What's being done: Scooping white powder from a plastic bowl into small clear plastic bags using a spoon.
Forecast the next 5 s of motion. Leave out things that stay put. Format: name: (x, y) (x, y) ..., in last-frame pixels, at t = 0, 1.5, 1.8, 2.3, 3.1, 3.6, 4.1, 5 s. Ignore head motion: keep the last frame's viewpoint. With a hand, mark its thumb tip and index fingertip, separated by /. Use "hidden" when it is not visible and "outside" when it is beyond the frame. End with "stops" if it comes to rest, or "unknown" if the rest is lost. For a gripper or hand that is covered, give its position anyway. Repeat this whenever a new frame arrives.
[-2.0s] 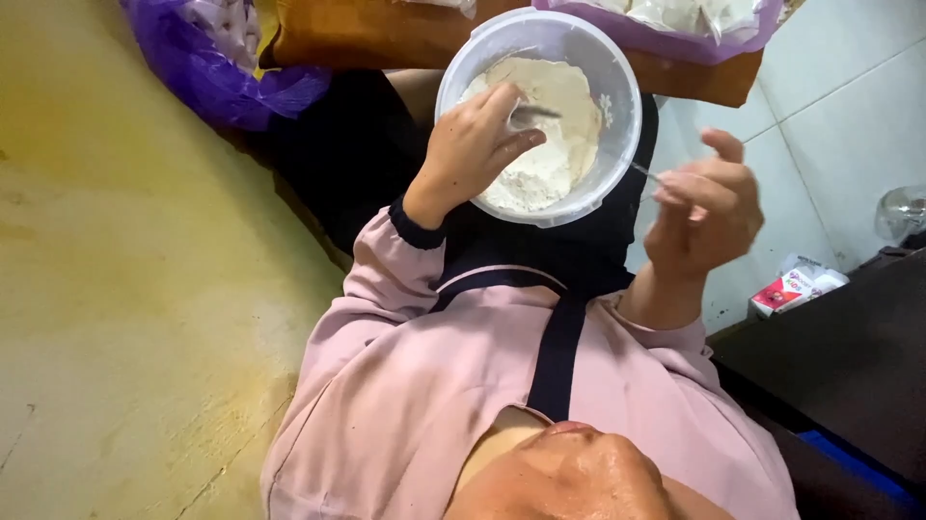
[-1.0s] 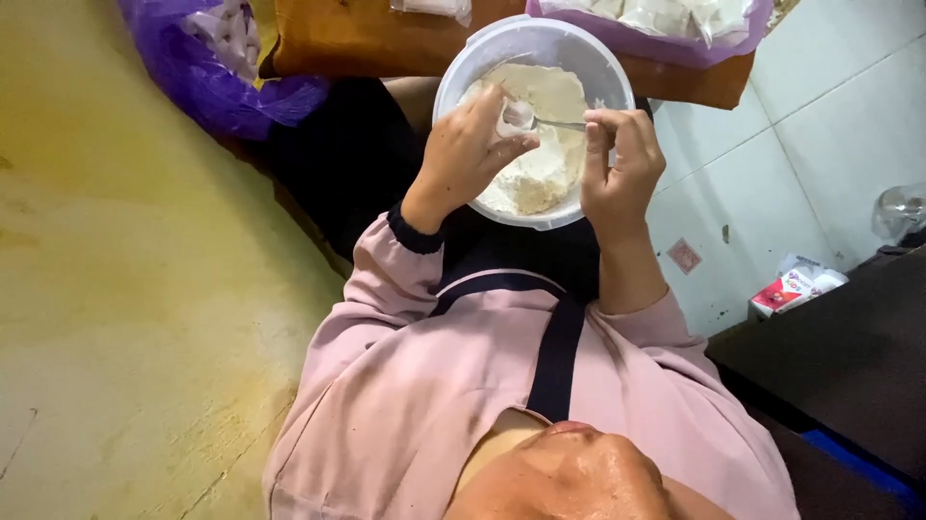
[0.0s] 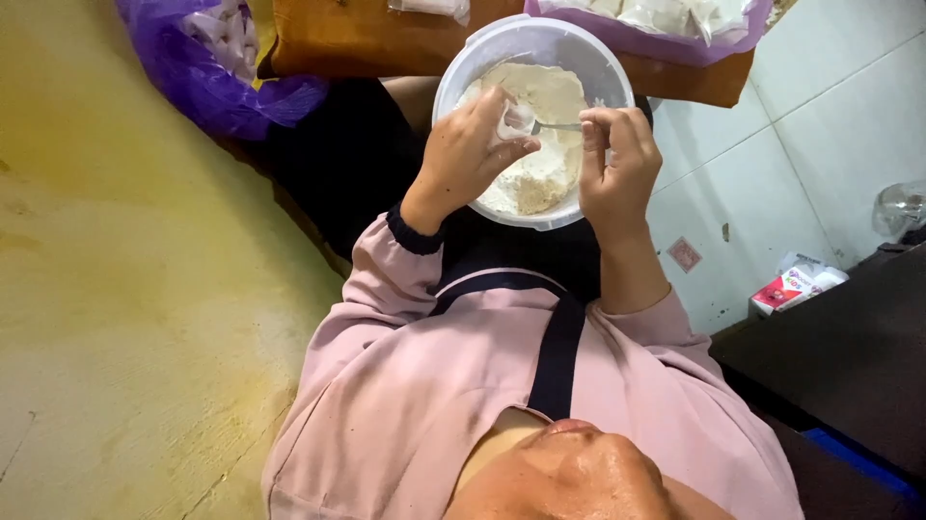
long metal spoon: (566, 126) (609, 131) (589, 143) (617, 136) (669, 122) (644, 127) (589, 157) (597, 136)
right hand: (587, 123)/(583, 120) (636, 124)/(632, 121) (610, 135)/(607, 129) (659, 121)/(652, 123) (750, 117)/(734, 113) (723, 123)/(711, 119) (628, 162)/(629, 176) (636, 128)/(633, 127)

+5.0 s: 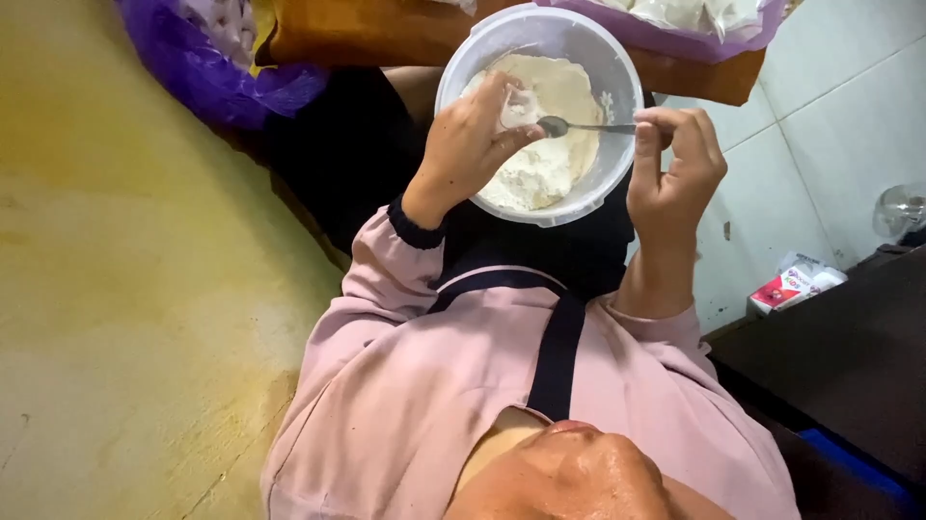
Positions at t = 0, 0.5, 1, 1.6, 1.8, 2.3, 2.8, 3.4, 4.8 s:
long metal spoon: (600, 129) (589, 135) (604, 133) (638, 127) (656, 123) (669, 115) (611, 140) (609, 121) (654, 116)
right hand: (641, 120)/(638, 119) (606, 130)/(606, 122) (635, 120)/(632, 117) (703, 112)/(689, 108) (733, 114)/(714, 111) (764, 112)/(745, 108) (682, 166)/(669, 167) (643, 111)/(642, 109) (734, 108)/(721, 105)

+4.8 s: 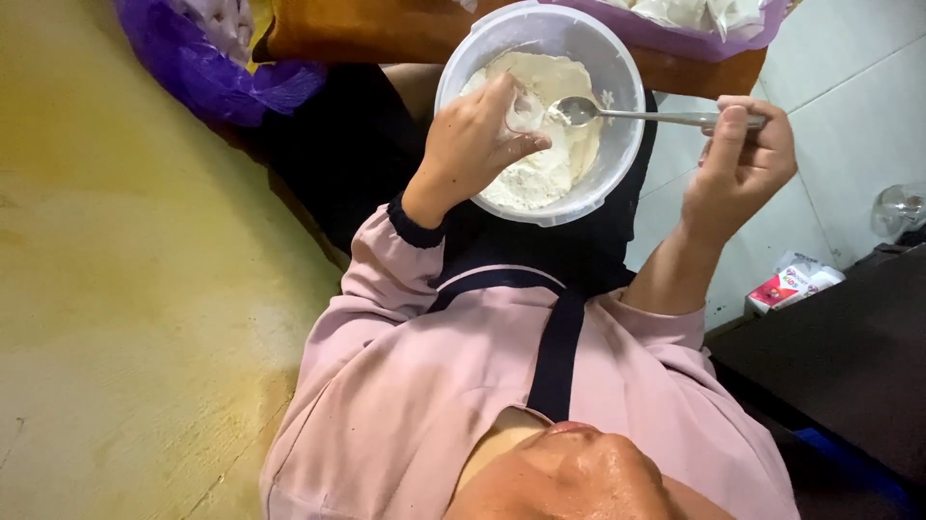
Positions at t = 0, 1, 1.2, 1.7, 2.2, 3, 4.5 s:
long metal spoon: (655, 116) (616, 132) (604, 139) (653, 112) (592, 137) (628, 130) (670, 116)
right hand: (736, 108)/(723, 105) (684, 137)/(680, 136) (671, 165)/(667, 161) (723, 122)/(710, 125) (622, 126)/(621, 119) (685, 112)/(677, 113) (774, 110)/(753, 113)

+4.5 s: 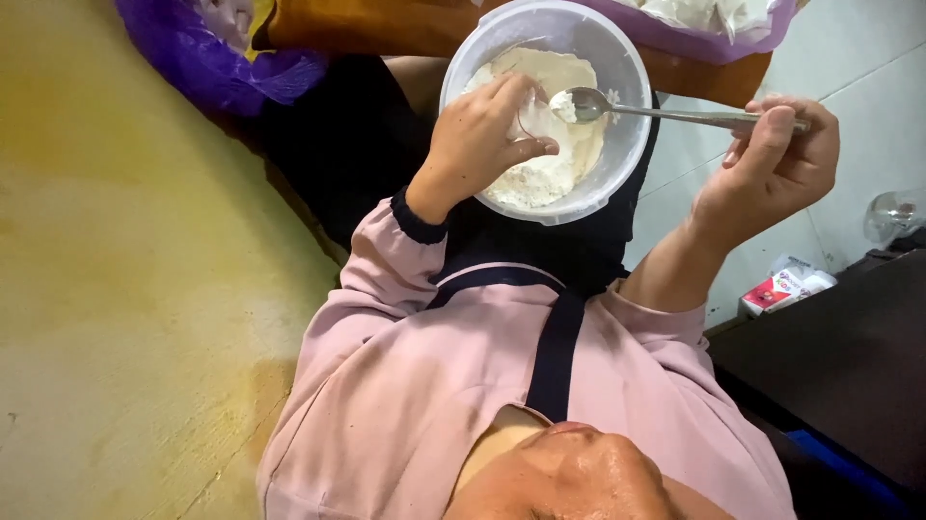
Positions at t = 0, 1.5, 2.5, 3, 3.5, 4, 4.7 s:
long metal spoon: (680, 116) (574, 130) hidden hidden hidden hidden hidden
small clear zip bag: (532, 118) (531, 111) (546, 119) (551, 124) (546, 123) stops
left hand: (555, 149)/(532, 98) (553, 128)/(533, 84) (555, 149)/(542, 82) (541, 110)/(536, 111) (531, 110)/(527, 110) (528, 112)/(525, 108) (521, 117)/(522, 107)
right hand: (786, 112)/(763, 115) (586, 133)/(583, 128) (573, 118)/(569, 123) (566, 120)/(564, 129) (559, 124)/(559, 137) (565, 130)/(566, 131) (568, 129)/(571, 127)

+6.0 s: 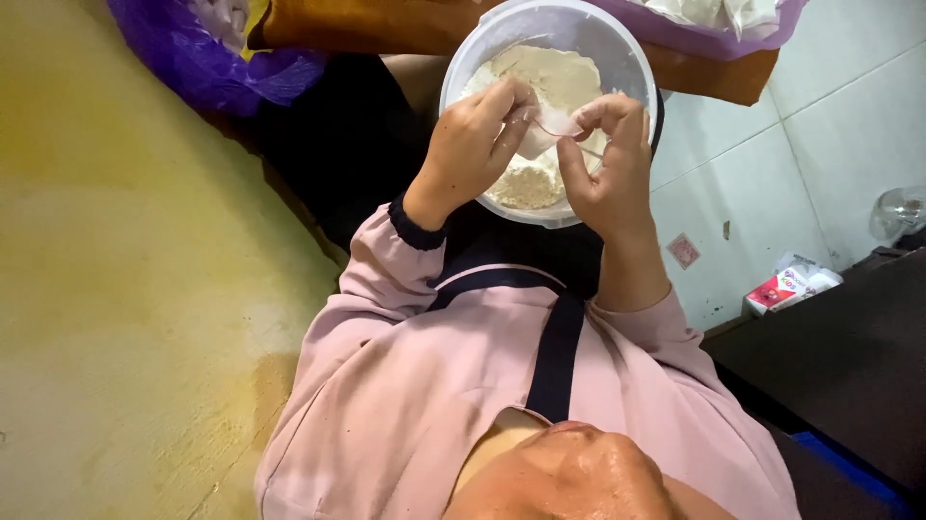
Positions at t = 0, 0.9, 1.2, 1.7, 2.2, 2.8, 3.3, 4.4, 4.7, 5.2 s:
left hand: (523, 118)/(526, 109) (529, 121)/(529, 112) (536, 131)/(535, 114) (535, 135)/(536, 114) (533, 140)/(533, 114) (532, 146)/(531, 116) (534, 144)/(529, 121) stops
right hand: (567, 142)/(586, 117) (564, 142)/(583, 108) (567, 143)/(588, 114) (561, 143)/(578, 119) (562, 148)/(575, 126) (561, 148)/(566, 128) (549, 142)/(566, 128) (561, 139)/(572, 128) (548, 141)/(559, 128) (549, 142)/(557, 130)

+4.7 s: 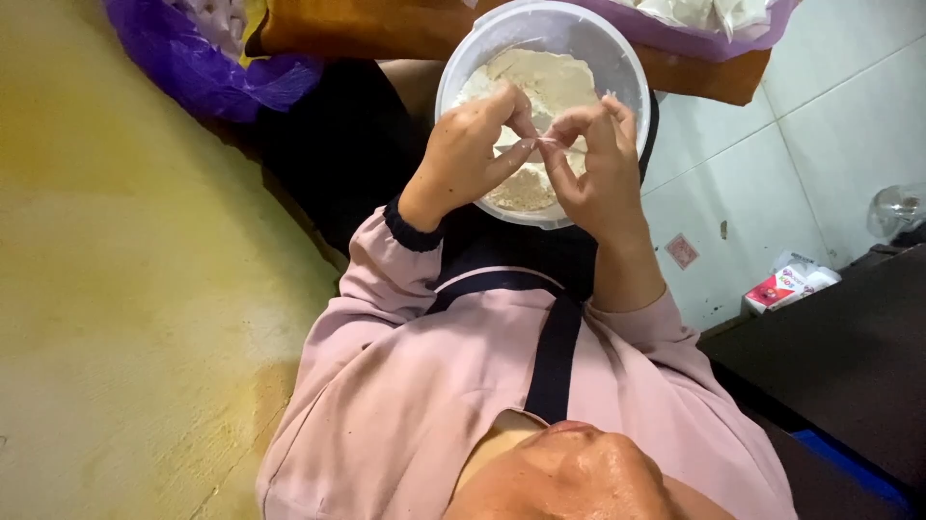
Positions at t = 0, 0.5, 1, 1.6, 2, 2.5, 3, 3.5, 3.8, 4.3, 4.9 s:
long metal spoon: (577, 152) hidden hidden hidden hidden hidden hidden hidden (595, 162) hidden hidden
left hand: (528, 146)/(522, 121) (527, 140)/(521, 113) (523, 127)/(517, 117) (522, 117)/(498, 117) (531, 141)/(519, 118) (533, 141)/(522, 119) (527, 134)/(516, 116) (527, 131)/(509, 113) (522, 127)/(505, 113) (530, 143)/(518, 121) (533, 137)/(526, 120)
right hand: (544, 142)/(555, 129) (545, 143)/(553, 131) (556, 135)/(562, 122) (570, 132)/(582, 120) (551, 142)/(571, 134) (555, 142)/(572, 136) (573, 135)/(595, 135) (583, 130)/(609, 134) (569, 135)/(588, 120) (550, 144)/(562, 133) (560, 140)/(582, 137)

